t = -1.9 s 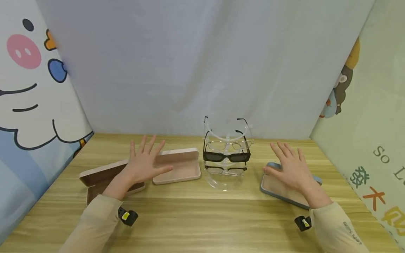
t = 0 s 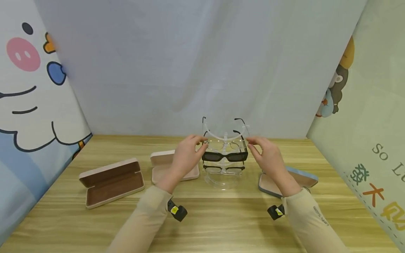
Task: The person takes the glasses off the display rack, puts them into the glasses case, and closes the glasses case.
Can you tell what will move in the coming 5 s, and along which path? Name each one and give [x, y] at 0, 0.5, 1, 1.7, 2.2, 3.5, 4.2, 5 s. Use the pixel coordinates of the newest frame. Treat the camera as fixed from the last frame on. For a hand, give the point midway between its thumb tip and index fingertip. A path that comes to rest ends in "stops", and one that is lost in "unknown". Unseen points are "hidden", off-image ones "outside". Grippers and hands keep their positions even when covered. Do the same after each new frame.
thin metal-framed glasses: [225, 144] [227, 141] [233, 137] [248, 141] [256, 149] [286, 172] [287, 183] [287, 189]
left hand: [205, 141] [205, 138] [209, 133] [220, 137] [231, 143] [259, 160] [266, 174] [262, 176]
right hand: [242, 141] [243, 140] [250, 139] [266, 143] [275, 148] [299, 171] [299, 182] [303, 185]

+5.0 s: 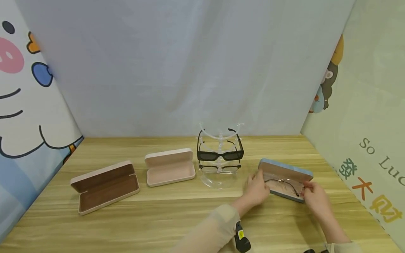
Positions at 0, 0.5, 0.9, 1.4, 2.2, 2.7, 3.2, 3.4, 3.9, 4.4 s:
left hand: [258, 173] [262, 178] [256, 167] [260, 164] [259, 163] [258, 166] [259, 167] [259, 168] [258, 172] [255, 176]
right hand: [297, 181] [294, 182] [300, 176] [296, 172] [297, 175] [298, 176] [297, 177] [298, 177] [297, 182] [294, 180]

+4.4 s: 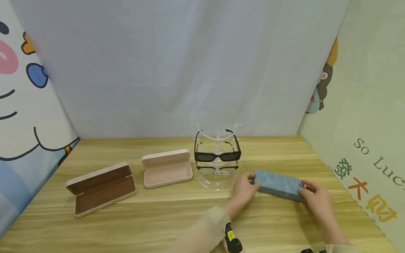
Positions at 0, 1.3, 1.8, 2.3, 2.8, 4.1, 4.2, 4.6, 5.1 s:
black sunglasses: [218, 157] [218, 157] [218, 157] [218, 156] [219, 155] [223, 145] [223, 145] stops
left hand: [252, 177] [197, 166] [194, 153] [197, 152] [195, 148] [191, 139] stops
right hand: [291, 181] [244, 153] [237, 149] [235, 150] [236, 148] [246, 140] [247, 140] [251, 139] [250, 140]

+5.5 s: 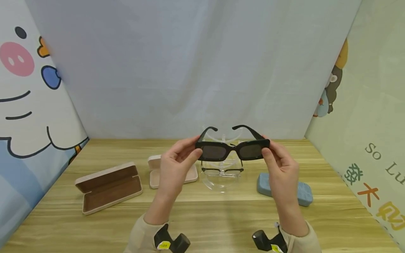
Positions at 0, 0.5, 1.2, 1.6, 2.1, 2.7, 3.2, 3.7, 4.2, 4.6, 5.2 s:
black sunglasses: [232, 150] [231, 150] [228, 149] [228, 151] [213, 154] [194, 161] [184, 165] [175, 166] [173, 169] [173, 169] [171, 173]
left hand: [198, 143] [200, 145] [197, 143] [197, 144] [184, 149] [169, 158] [159, 163] [154, 166] [151, 169] [155, 171] [153, 173]
right hand: [257, 143] [255, 143] [251, 146] [251, 148] [237, 149] [218, 156] [209, 159] [198, 166] [191, 171] stops

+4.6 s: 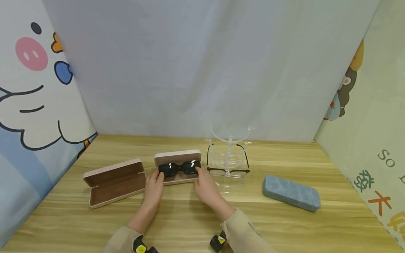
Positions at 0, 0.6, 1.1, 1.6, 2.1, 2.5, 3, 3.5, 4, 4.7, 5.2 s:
black sunglasses: [180, 168] [177, 171] [176, 170] [175, 170] [172, 175] [172, 175] [172, 175] [172, 175] [172, 175] hidden hidden
pale pink glasses case: [178, 167] [176, 169] [176, 169] [175, 169] [175, 171] [174, 174] [174, 176] [174, 175] [171, 175] stops
left hand: [161, 168] [159, 170] [158, 163] [158, 161] [158, 161] [157, 162] [156, 166] [156, 167] [153, 169] [156, 172] [177, 166]
right hand: [195, 169] [193, 170] [193, 163] [192, 161] [192, 163] [192, 164] [191, 165] [192, 166] [188, 168] [190, 173] [211, 171]

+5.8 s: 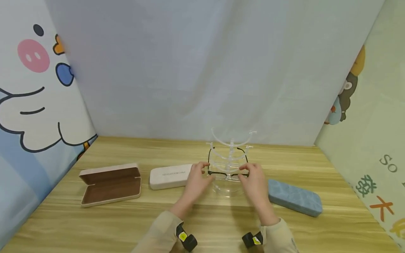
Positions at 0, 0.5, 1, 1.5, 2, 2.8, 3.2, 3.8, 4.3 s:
black half-rim glasses: [228, 176] [228, 176] [228, 176] [229, 173] [230, 170] [230, 167] [230, 167] [229, 165] [226, 166]
left hand: [209, 167] [209, 169] [209, 169] [207, 164] [207, 161] [204, 155] [202, 155] stops
right hand: [234, 170] [235, 172] [240, 172] [243, 168] [245, 163] [247, 161] [250, 160] [248, 159] [245, 158]

